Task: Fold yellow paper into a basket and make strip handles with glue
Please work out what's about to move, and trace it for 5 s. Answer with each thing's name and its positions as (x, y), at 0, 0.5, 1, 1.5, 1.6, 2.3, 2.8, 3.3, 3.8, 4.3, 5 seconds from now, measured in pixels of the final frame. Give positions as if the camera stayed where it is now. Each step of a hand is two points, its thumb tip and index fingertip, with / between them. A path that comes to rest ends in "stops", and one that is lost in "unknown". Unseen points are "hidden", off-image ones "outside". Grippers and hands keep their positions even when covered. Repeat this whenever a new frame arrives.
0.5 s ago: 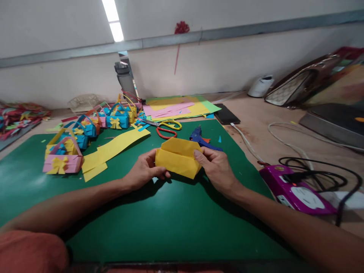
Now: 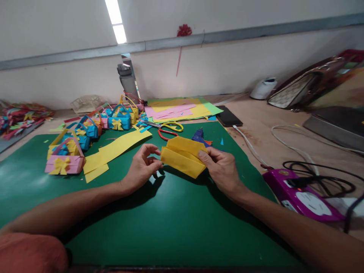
folded yellow paper basket: (184, 157) (184, 158) (184, 161) (183, 167) (183, 166) (179, 174) (180, 177) (184, 186) (186, 192) (186, 192) (191, 189)
left hand: (164, 162)/(157, 150) (161, 158)/(161, 152) (163, 167)/(168, 169) (168, 181)/(175, 179) (169, 181)/(175, 180) (170, 172)/(174, 166) (176, 173)/(179, 169) (182, 183)/(181, 181) (182, 187)/(181, 185) (181, 188)/(181, 185) (176, 185)/(181, 186)
right hand: (196, 151)/(197, 158) (198, 153)/(197, 159) (196, 154)/(195, 158) (193, 158)/(193, 163) (193, 158)/(193, 164) (188, 160)/(190, 168) (186, 164)/(190, 171) (185, 182)/(180, 173) (184, 182)/(177, 170) (185, 182)/(178, 169) (195, 179)/(184, 163)

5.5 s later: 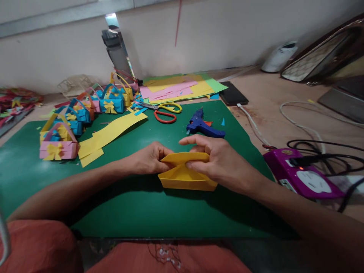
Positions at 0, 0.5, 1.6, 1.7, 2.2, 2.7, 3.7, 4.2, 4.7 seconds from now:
folded yellow paper basket: (185, 171) (185, 172) (185, 175) (184, 175) (184, 175) (184, 174) (187, 167) (179, 171) (179, 169)
left hand: (172, 171)/(176, 173) (178, 169)/(177, 171) (181, 173)/(176, 172) (181, 173)/(176, 173) (180, 173)/(174, 174) (179, 175)/(173, 176) (176, 165)/(175, 170) (170, 169)/(179, 162) (164, 165)/(175, 163)
right hand: (189, 162)/(177, 144) (188, 163)/(176, 146) (187, 164)/(175, 148) (188, 166)/(174, 149) (182, 165)/(173, 150) (187, 163)/(174, 149) (200, 159)/(183, 143) (191, 159)/(174, 148) (187, 160)/(173, 146)

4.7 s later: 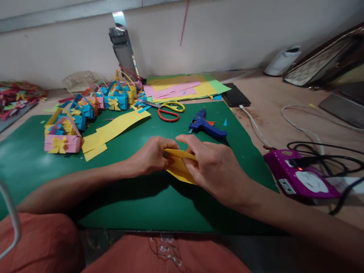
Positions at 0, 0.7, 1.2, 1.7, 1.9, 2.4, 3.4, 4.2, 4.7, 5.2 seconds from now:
folded yellow paper basket: (181, 165) (181, 166) (180, 167) (178, 169) (181, 168) (181, 169) (181, 170) (180, 171) (185, 163) (194, 163)
left hand: (167, 161)/(178, 160) (169, 162)/(172, 168) (177, 164)/(181, 170) (165, 164)/(171, 168) (172, 165)/(176, 171) (176, 168)/(180, 171) (186, 165)/(185, 169) (169, 164)/(175, 167) (175, 161)/(182, 161) (174, 147)/(180, 152)
right hand: (190, 157)/(177, 143) (190, 156)/(176, 146) (190, 159)/(172, 147) (188, 162)/(169, 150) (192, 158)/(174, 145) (192, 159)/(174, 147) (191, 158)/(174, 144) (193, 161)/(174, 147) (196, 152)/(180, 138) (207, 152)/(192, 134)

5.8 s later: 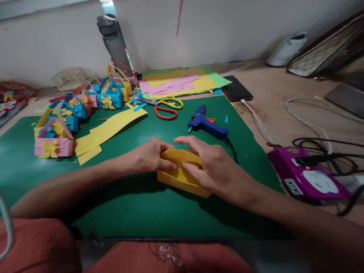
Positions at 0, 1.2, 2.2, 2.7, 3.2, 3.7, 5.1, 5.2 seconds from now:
left hand: (178, 170)/(180, 166) (179, 170)/(175, 169) (178, 174)/(175, 173) (178, 172)/(175, 172) (179, 174)/(175, 174) (180, 176)/(176, 174) (179, 174)/(179, 174) (179, 174)/(180, 175)
right hand: (189, 160)/(174, 142) (188, 156)/(175, 148) (188, 166)/(175, 156) (186, 167)/(175, 156) (185, 168)/(174, 155) (183, 168)/(173, 154) (184, 177)/(170, 155) (185, 177)/(169, 155)

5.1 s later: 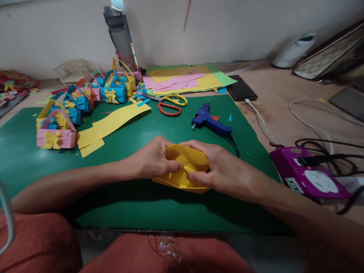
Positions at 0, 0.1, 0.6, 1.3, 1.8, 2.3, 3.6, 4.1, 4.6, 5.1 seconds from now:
folded yellow paper basket: (183, 168) (183, 168) (184, 167) (187, 169) (187, 169) (188, 162) (182, 140) (183, 144) (181, 140) (187, 148)
left hand: (183, 169)/(184, 169) (183, 169)/(184, 170) (186, 168)/(180, 169) (186, 168)/(179, 171) (186, 169)/(180, 170) (178, 162)/(180, 168) (177, 134)/(179, 129) (180, 142)/(177, 143) (178, 136)/(171, 140) (182, 143)/(183, 146)
right hand: (188, 173)/(174, 150) (189, 172)/(173, 151) (191, 169)/(178, 154) (191, 165)/(177, 154) (194, 163)/(179, 150) (196, 163)/(179, 140) (203, 154)/(206, 135) (210, 152)/(202, 147) (211, 153)/(210, 146) (195, 150)/(207, 108)

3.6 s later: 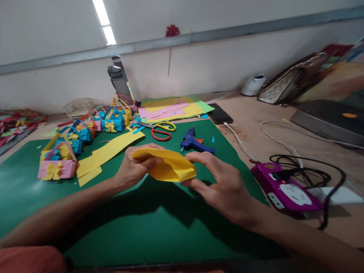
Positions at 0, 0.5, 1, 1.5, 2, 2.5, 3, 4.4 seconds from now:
folded yellow paper basket: (166, 165) (167, 168) (164, 164) (171, 171) (159, 150) (173, 162) (176, 164) (173, 177)
left hand: (162, 159)/(164, 155) (165, 166)/(163, 167) (162, 161)/(157, 165) (166, 167)/(168, 169) (154, 150)/(158, 151) (175, 165)/(175, 163) (158, 152)/(167, 159) (157, 171)/(162, 169)
right hand: (184, 175)/(183, 159) (189, 174)/(181, 170) (187, 175)/(186, 168) (179, 172)/(184, 137) (196, 153)/(190, 162) (185, 158)/(170, 154) (186, 172)/(176, 168) (170, 205)/(167, 187)

